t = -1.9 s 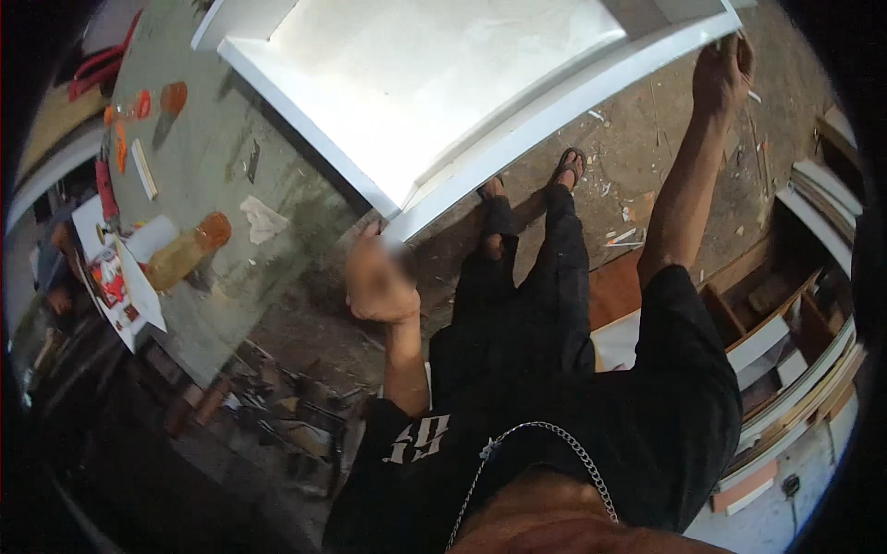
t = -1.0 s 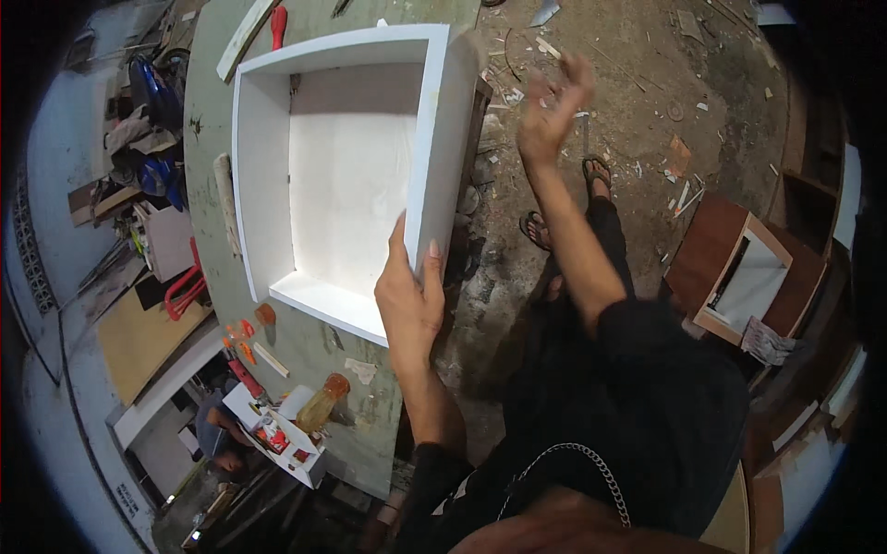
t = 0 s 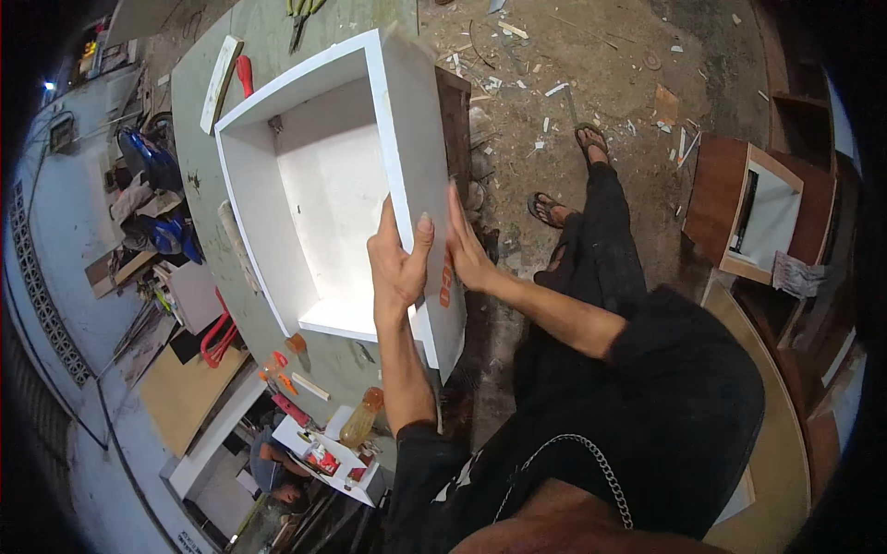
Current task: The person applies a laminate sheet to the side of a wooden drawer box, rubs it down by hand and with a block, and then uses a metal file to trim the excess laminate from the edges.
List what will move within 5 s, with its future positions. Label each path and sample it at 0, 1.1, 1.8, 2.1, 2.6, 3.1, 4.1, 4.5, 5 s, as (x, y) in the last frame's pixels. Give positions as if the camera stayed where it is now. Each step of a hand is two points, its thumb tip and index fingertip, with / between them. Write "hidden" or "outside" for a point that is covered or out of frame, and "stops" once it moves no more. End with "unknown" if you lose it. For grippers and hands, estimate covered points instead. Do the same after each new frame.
white wooden drawer box: (337, 205) (364, 296) (352, 286) (348, 240) (328, 239) (323, 227) (355, 211) (355, 211) (341, 220)
cloth-wrapped rubbing block: (233, 242) (233, 242) (233, 242) (233, 242) (233, 242) (233, 242) (252, 246) (225, 205) (465, 137)
left hand: (429, 217)/(405, 190) (378, 164)/(409, 136) (372, 165)/(401, 149) (390, 157)/(410, 135) (393, 175)/(414, 133) (395, 178)/(400, 131) (267, 270)/(252, 271) (243, 255)/(229, 219) (361, 140)/(401, 117)
right hand: (447, 224)/(452, 185) (440, 347)/(445, 293) (423, 357)/(432, 301) (423, 137)/(433, 97) (538, 135)/(533, 96) (395, 144)/(393, 90) (559, 97)/(559, 92) (264, 125)/(301, 58) (436, 149)/(454, 124)

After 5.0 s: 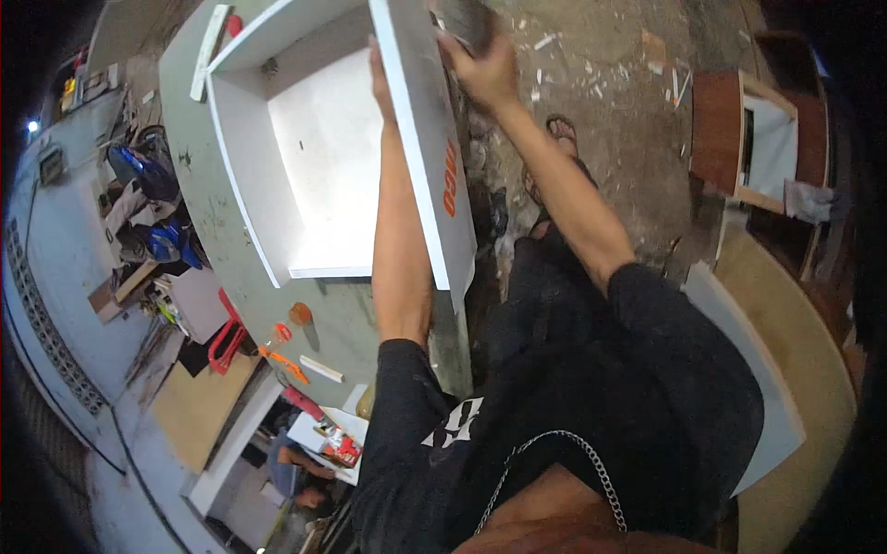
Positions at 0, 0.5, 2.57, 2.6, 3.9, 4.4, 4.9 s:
white wooden drawer box: (340, 150) (343, 142) (369, 133) (367, 128) (367, 125) (346, 138) (345, 143)
cloth-wrapped rubbing block: (464, 30) (462, 203) (503, 29) (523, 15) outside outside (457, 227)
left hand: (358, 46)/(397, 26) (371, 65)/(411, 36) outside outside outside outside (386, 16)/outside
right hand: (437, 41)/(452, 20) (448, 183)/(468, 169) (497, 13)/(492, 7) outside/(507, 0) outside (405, 4)/outside (448, 185)/(459, 166)

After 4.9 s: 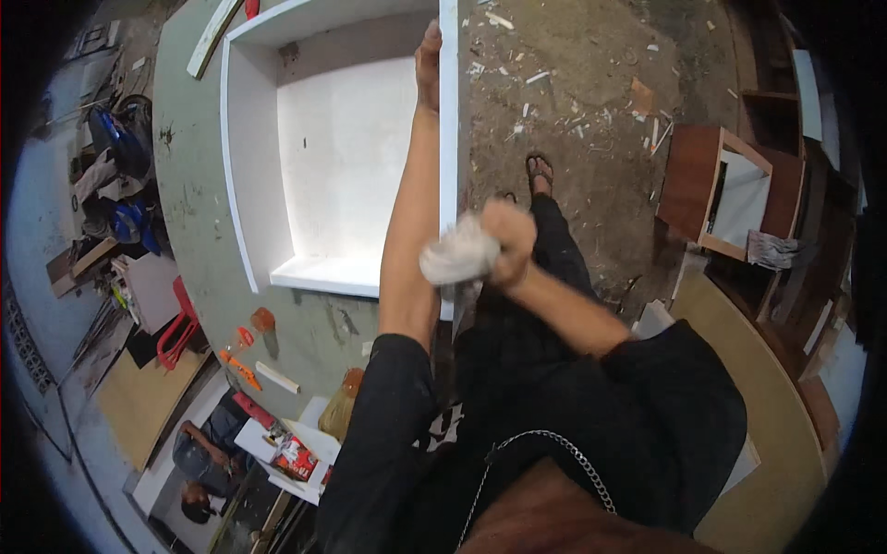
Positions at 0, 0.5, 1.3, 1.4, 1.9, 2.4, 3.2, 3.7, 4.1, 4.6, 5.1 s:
white wooden drawer box: (344, 150) (349, 160) (367, 153) (372, 155) (368, 144) (380, 121) (350, 128) (367, 149) stops
cloth-wrapped rubbing block: (464, 258) (469, 319) (464, 251) (469, 128) (471, 231) outside (464, 142) (479, 71) (461, 202) (457, 296) (473, 129)
left hand: (422, 31)/(460, 19) (421, 30)/(457, 13) (415, 37)/(452, 20) (411, 40)/(449, 22) (403, 35)/(437, 25) (434, 32)/(465, 26) (421, 46)/(453, 33) (423, 37)/(448, 26) (423, 38)/(448, 28) (417, 32)/(443, 23) (431, 37)/(455, 28)
right hand: (458, 215)/(467, 197) (460, 311)/(476, 286) (458, 254)/(466, 225) (443, 149)/(464, 117) (453, 239)/(465, 215) outside (451, 153)/(461, 125) (452, 68)/(472, 53) (446, 223)/(463, 190) (447, 317)/(464, 278) (460, 147)/(476, 135)

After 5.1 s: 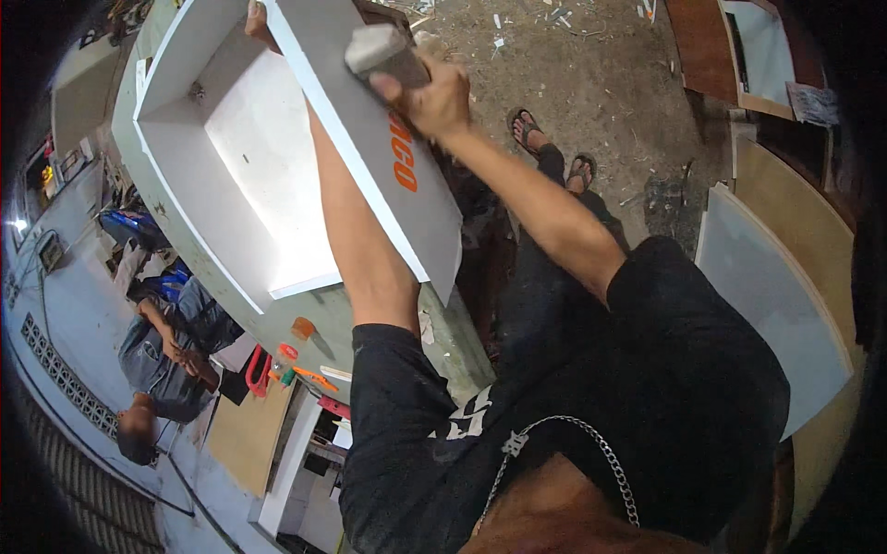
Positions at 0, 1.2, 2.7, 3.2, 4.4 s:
white wooden drawer box: (288, 145) (263, 127) (268, 121) (271, 126) (261, 129)
cloth-wrapped rubbing block: (389, 61) outside outside outside (325, 11)
left hand: (272, 11)/outside (286, 11)/outside (265, 20)/outside (263, 31)/outside (279, 36)/(291, 11)
right hand: (377, 87)/(404, 66) outside outside (319, 12)/outside (298, 17)/outside

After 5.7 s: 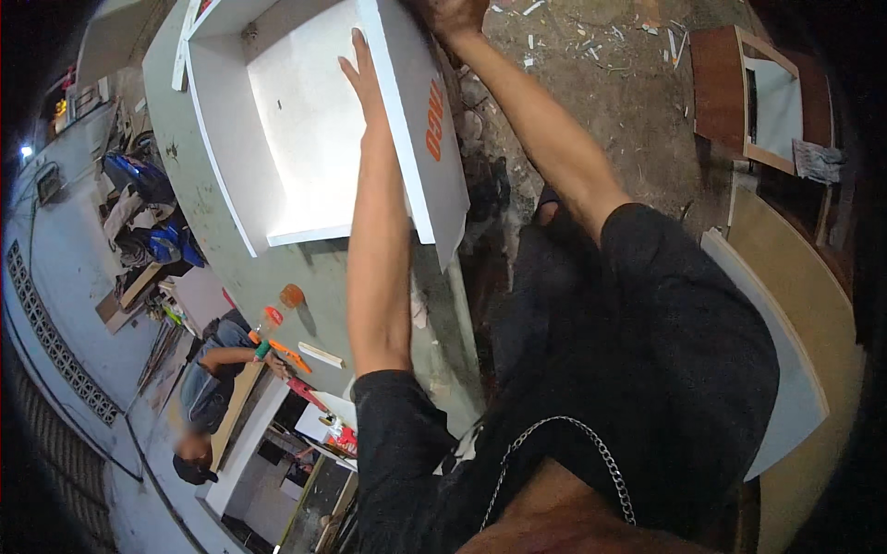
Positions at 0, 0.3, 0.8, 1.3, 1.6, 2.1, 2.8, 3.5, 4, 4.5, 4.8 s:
white wooden drawer box: (322, 108) (305, 125) (317, 118) (310, 110) (306, 119) (303, 106) (328, 93) (306, 99) (302, 110) (301, 88) (295, 85)
cloth-wrapped rubbing block: (427, 11) (438, 208) (405, 67) (448, 182) (395, 116) (420, 171) outside outside outside outside hidden
metal file with red handle: (193, 30) (193, 30) (193, 30) (193, 30) (193, 30) (193, 30) (193, 30) (193, 30) (222, 48) outside outside
left hand: (397, 58)/(376, 31) (378, 69)/(358, 41) (374, 60)/(368, 36) (358, 44)/(364, 27) (355, 53)/(366, 38) (360, 52)/(379, 41) (390, 35)/(410, 29) outside/(367, 5) (385, 14)/outside outside outside
right hand: (399, 1)/outside (431, 224)/(438, 186) (401, 104)/(419, 69) (457, 229)/(470, 186) (390, 128)/(406, 98) (404, 130)/(410, 112) outside outside (230, 41)/(218, 47) unknown

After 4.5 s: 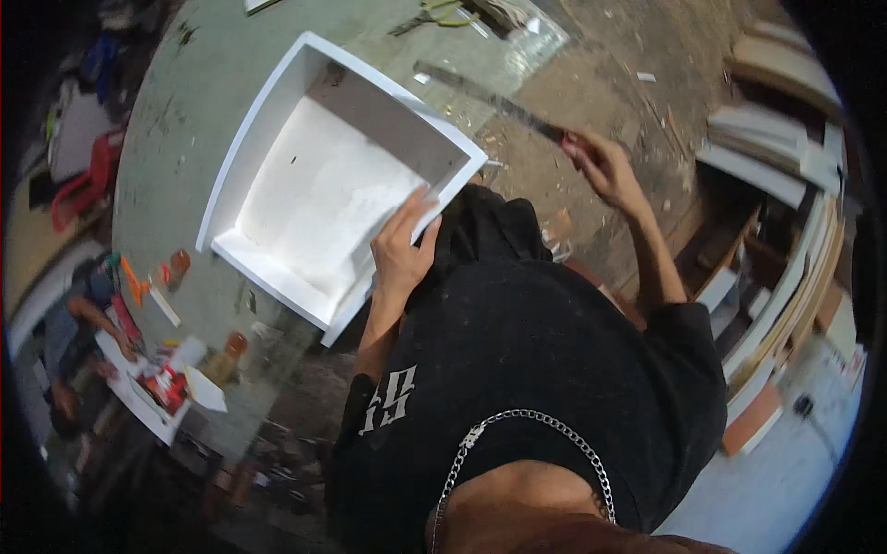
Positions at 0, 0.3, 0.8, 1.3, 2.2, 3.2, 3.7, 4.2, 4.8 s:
metal file with red handle: (502, 105) (500, 165) (489, 166) (481, 161) (472, 158) (504, 154) (496, 160) (481, 158) (496, 170)
left hand: (433, 217)/(428, 197) (455, 123)/(430, 99) (456, 116)/(442, 100) (437, 107)/(424, 96) (434, 104)/(418, 91) (463, 114)/(447, 88) (474, 121)/(465, 97) (451, 110)/(437, 88) (465, 113)/(454, 96)
right hand: (564, 146)/(555, 125) (537, 223)/(534, 198) (534, 226)/(529, 200) (524, 215)/(518, 188) (520, 211)/(513, 187) (536, 220)/(533, 192) (525, 227)/(523, 197) (511, 220)/(508, 189) (518, 228)/(516, 200)

